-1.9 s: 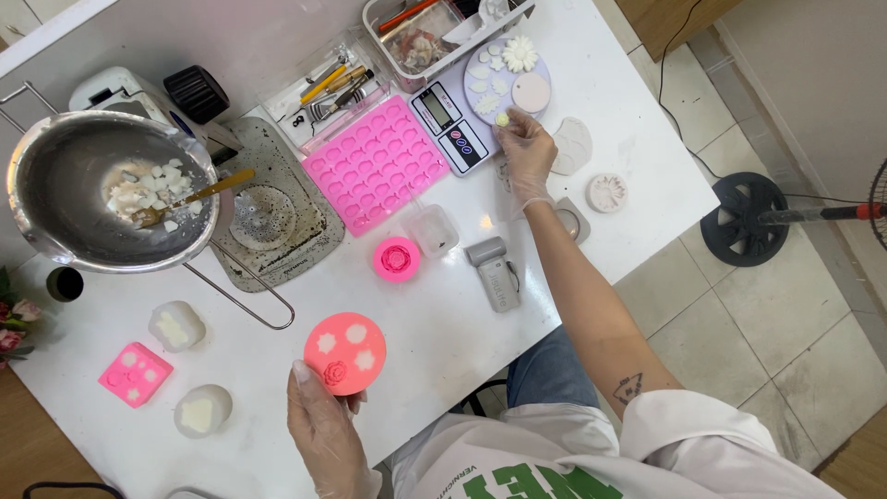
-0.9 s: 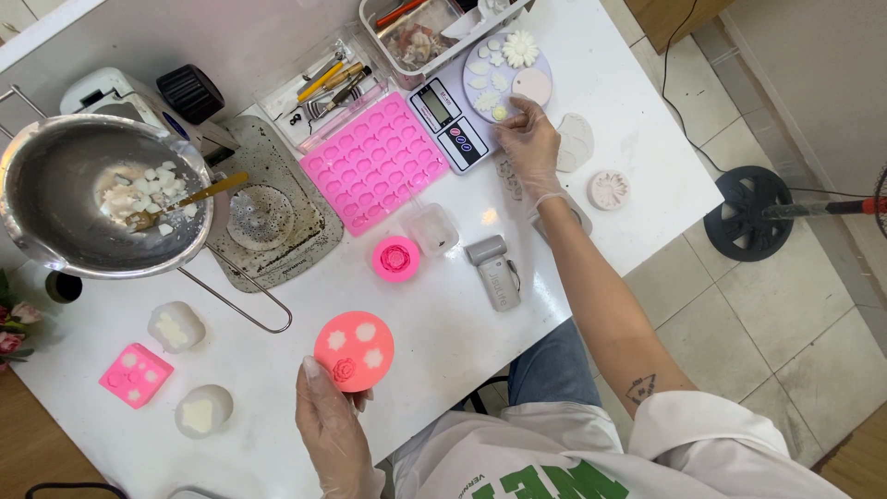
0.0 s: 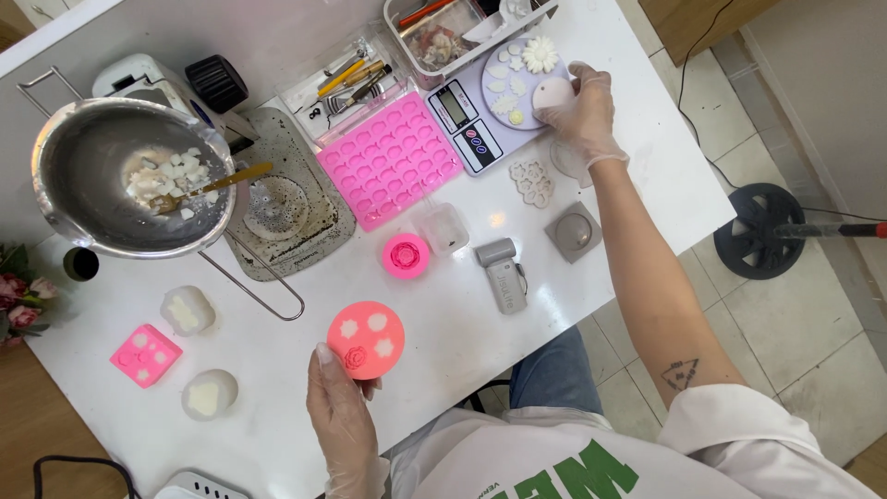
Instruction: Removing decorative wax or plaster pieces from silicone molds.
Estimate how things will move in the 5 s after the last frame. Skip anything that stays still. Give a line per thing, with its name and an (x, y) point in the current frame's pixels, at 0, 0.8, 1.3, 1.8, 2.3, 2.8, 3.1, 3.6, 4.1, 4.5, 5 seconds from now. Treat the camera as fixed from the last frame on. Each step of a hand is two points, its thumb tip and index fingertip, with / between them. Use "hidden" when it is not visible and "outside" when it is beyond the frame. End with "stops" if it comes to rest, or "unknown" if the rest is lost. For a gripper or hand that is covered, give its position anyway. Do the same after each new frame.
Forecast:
round coral silicone flower mold: (366, 340) (358, 361) (387, 384) (413, 480) (320, 435) (309, 418) (312, 415) (302, 421) (355, 464) outside outside
pale round disc with a hole: (553, 98) (436, 150) (424, 185) (424, 185) (430, 157) (427, 150) (424, 152) (411, 138) (596, 294) (611, 407) (493, 192)
small spiky wax flower: (349, 328) (340, 349) (366, 372) (388, 472) (298, 432) (288, 416) (291, 413) (281, 419) (331, 461) outside outside
small round wax flower: (377, 322) (368, 343) (396, 364) (423, 461) (323, 414) (312, 397) (314, 396) (305, 400) (358, 441) outside outside
left hand: (320, 354)/(361, 355) (311, 378)/(353, 377) (338, 406)/(385, 399) outside/(412, 498) (286, 453)/(322, 445) (279, 435)/(312, 428) (282, 431)/(313, 429) (267, 438)/(304, 426) (322, 486)/(352, 470) outside outside
right hand: (539, 117)/(573, 66) (449, 146)/(449, 136) (476, 244)/(458, 239) (449, 486)/(435, 410) (443, 169)/(423, 138) (446, 162)/(416, 128) (442, 150)/(415, 125) (410, 173)/(401, 123) (653, 333)/(562, 256) (681, 480)/(579, 383) (499, 229)/(482, 165)

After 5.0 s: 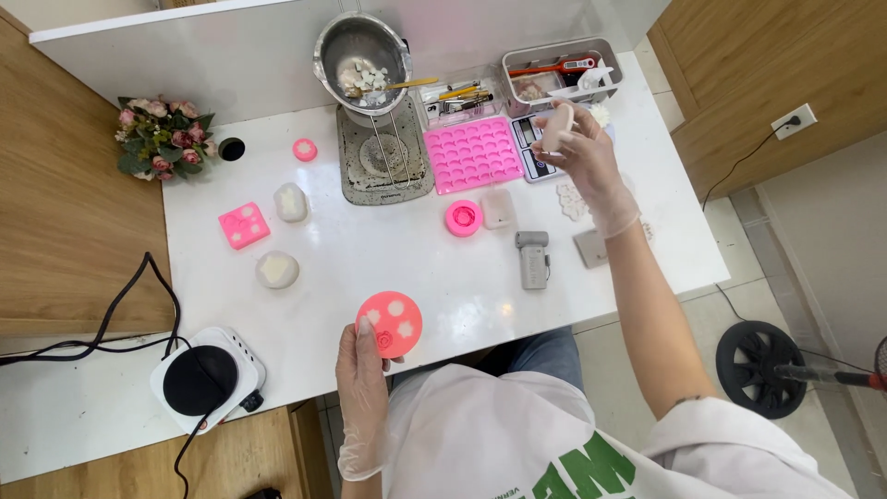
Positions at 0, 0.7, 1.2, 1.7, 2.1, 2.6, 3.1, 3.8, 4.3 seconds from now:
round coral silicone flower mold: (389, 324) (406, 262) (462, 280) (489, 364) (458, 380) (456, 395) (457, 404) (456, 406) (453, 340)
pale round disc with a hole: (557, 128) (493, 151) stops
small spiky wax flower: (373, 316) (392, 255) (452, 265) (481, 342) (448, 361) (450, 373) (455, 382) (457, 383) (428, 332)
small round wax flower: (395, 308) (413, 249) hidden hidden hidden hidden hidden hidden (460, 316)
left hand: (365, 328)/(386, 334) (384, 259)/(400, 278) (425, 260)/(448, 290) (440, 344)/(466, 381) (430, 365)/(442, 371) (426, 392)/(438, 389) (422, 397)/(441, 393) (426, 399)/(443, 392) (410, 355)/(435, 354)
right hand: (559, 139)/(557, 100) (496, 159)/(496, 117) (469, 250)/(461, 245) (505, 309)/(492, 306) (472, 354)/(464, 353) (450, 396)/(466, 351) (439, 405)/(456, 346) (445, 397)/(457, 355) (478, 345)/(488, 276)

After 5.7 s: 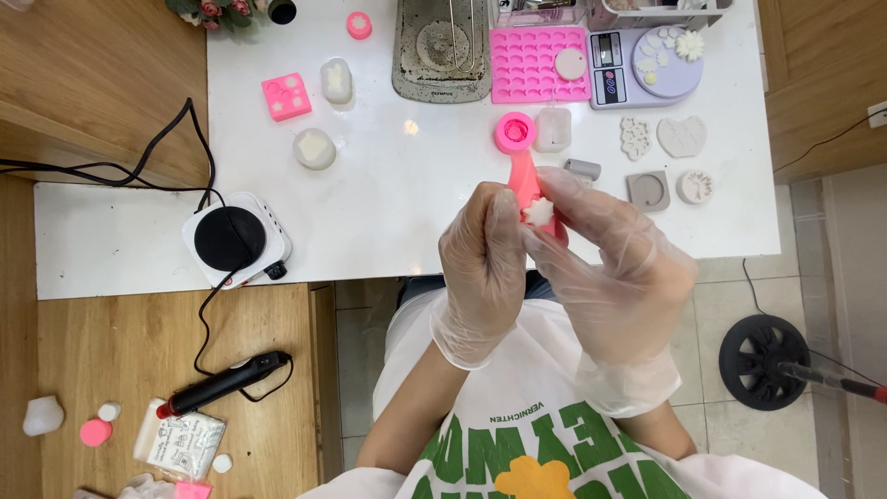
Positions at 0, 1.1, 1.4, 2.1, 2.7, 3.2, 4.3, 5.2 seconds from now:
round coral silicone flower mold: (532, 198) (553, 194) (549, 194) (568, 217) (596, 224) (581, 204) (510, 166) (517, 142)
small spiky wax flower: (539, 212) (570, 179) (554, 193) (568, 213) (609, 179) (657, 140) (655, 72) (656, 69)
small round wax flower: hidden (564, 165) hidden hidden (605, 200) (587, 183) (513, 154) (519, 126)
left hand: (510, 201)/(523, 221) (517, 190)/(525, 225) (507, 186)/(536, 214) (527, 196)/(526, 235) (555, 198)/(548, 239) (541, 176)/(544, 213) (479, 143)/(490, 175) (481, 120)/(496, 155)
right hand: (523, 235)/(556, 182) (572, 186)/(587, 172) (553, 187)/(571, 174) (549, 248)/(575, 180) (599, 201)/(629, 155) (660, 150)/(668, 129) (657, 82)/(666, 69) (690, 54)/(694, 46)

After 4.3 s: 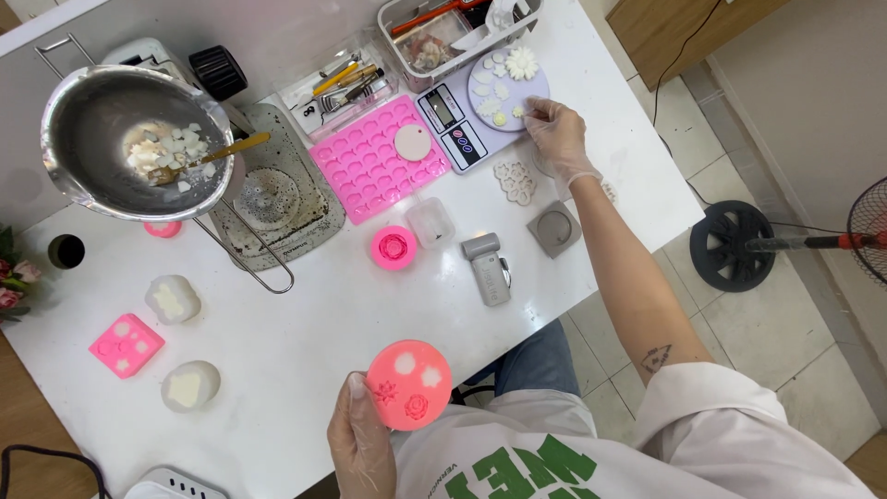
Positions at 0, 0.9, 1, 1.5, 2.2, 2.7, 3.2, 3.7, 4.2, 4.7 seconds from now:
round coral silicone flower mold: (409, 384) (399, 390) (404, 393) outside outside outside outside outside outside outside
small round wax flower: (405, 363) (391, 366) (394, 367) (493, 489) outside outside outside outside outside outside
left hand: (357, 387)/(391, 406) (338, 405)/(382, 412) (340, 407)/(385, 412) outside outside outside outside outside outside outside
right hand: (527, 123)/(529, 102) (548, 114)/(548, 100) (544, 137)/(533, 127) (506, 451)/(493, 421) outside outside outside outside outside outside

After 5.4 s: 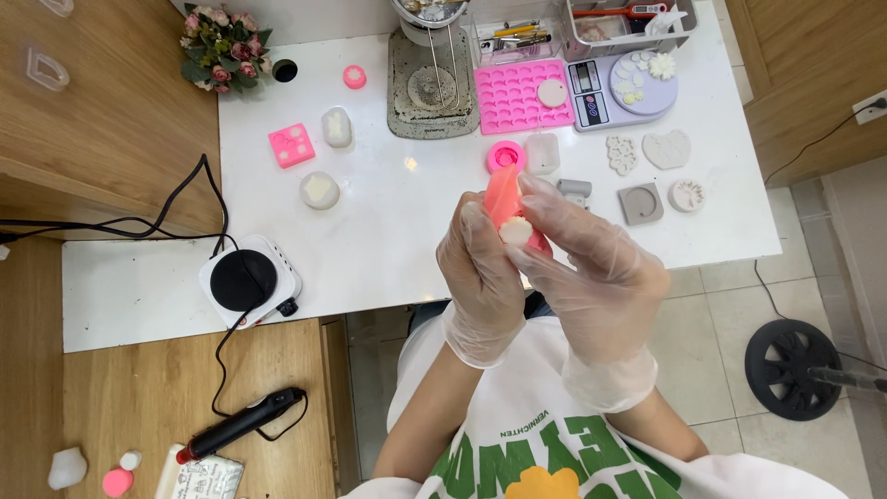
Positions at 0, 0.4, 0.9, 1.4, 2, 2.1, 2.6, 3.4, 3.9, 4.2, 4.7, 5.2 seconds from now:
round coral silicone flower mold: (511, 212) (515, 219) (517, 217) (517, 205) (521, 204) (520, 203) (530, 204) (527, 193) (506, 186) (503, 191) (506, 179) (496, 165)
small round wax flower: (516, 230) (523, 233) (525, 222) (534, 217) (532, 215) (532, 214) (541, 202) (569, 190) (559, 192) (564, 190) (607, 146) (637, 117)
left hand: (473, 212)/(502, 233) (487, 213)/(512, 235) (486, 204)/(510, 230) (498, 203)/(513, 235) (500, 205)/(519, 229) (503, 203)/(518, 226) (499, 197)/(519, 219) (475, 175)/(519, 206) (458, 175)/(494, 204) (459, 178)/(493, 206) (470, 165)/(495, 198) (465, 150)/(485, 182)
right hand: (507, 257)/(532, 211) (514, 251)/(541, 201) (526, 232)/(544, 200) (519, 232)/(542, 194) (526, 221)/(542, 192) (530, 218)/(545, 189) (549, 203)/(557, 179) (579, 182)/(581, 157) (580, 178)/(563, 169) (563, 187)/(567, 171) (645, 144)/(652, 135) (632, 116)/(638, 108)

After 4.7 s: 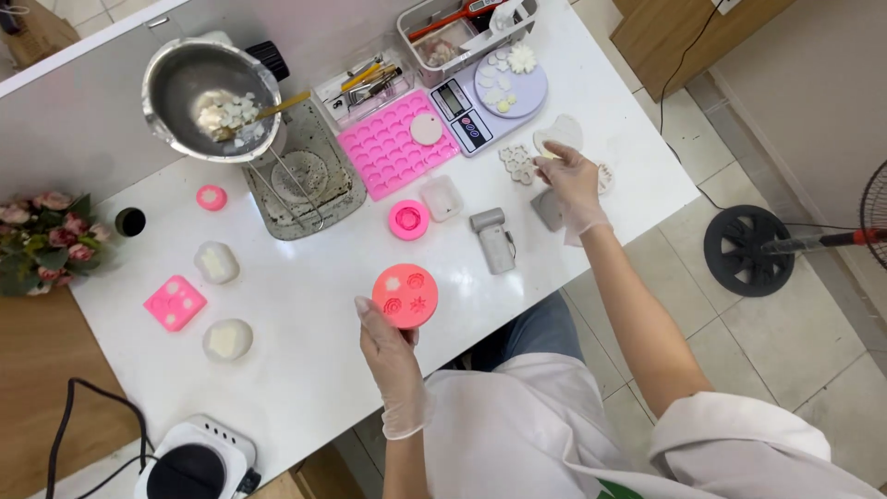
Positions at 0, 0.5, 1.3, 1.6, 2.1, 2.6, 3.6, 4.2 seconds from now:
round coral silicone flower mold: (405, 295) (392, 264) (390, 271) (392, 273) (388, 275) (429, 320) outside outside
small round wax flower: (504, 175) (524, 116) (517, 111) stops
left hand: (357, 303)/(401, 319) (351, 266)/(389, 285) (350, 273)/(388, 294) (350, 275)/(388, 296) (343, 288)/(386, 298) (356, 358)/(417, 342) outside outside
right hand: (540, 161)/(544, 145) (519, 118)/(521, 106) (523, 121)/(526, 107) (521, 125)/(527, 110) (528, 137)/(519, 133) (463, 288)/(450, 287) (465, 457)/(478, 497) (452, 432)/(463, 452)

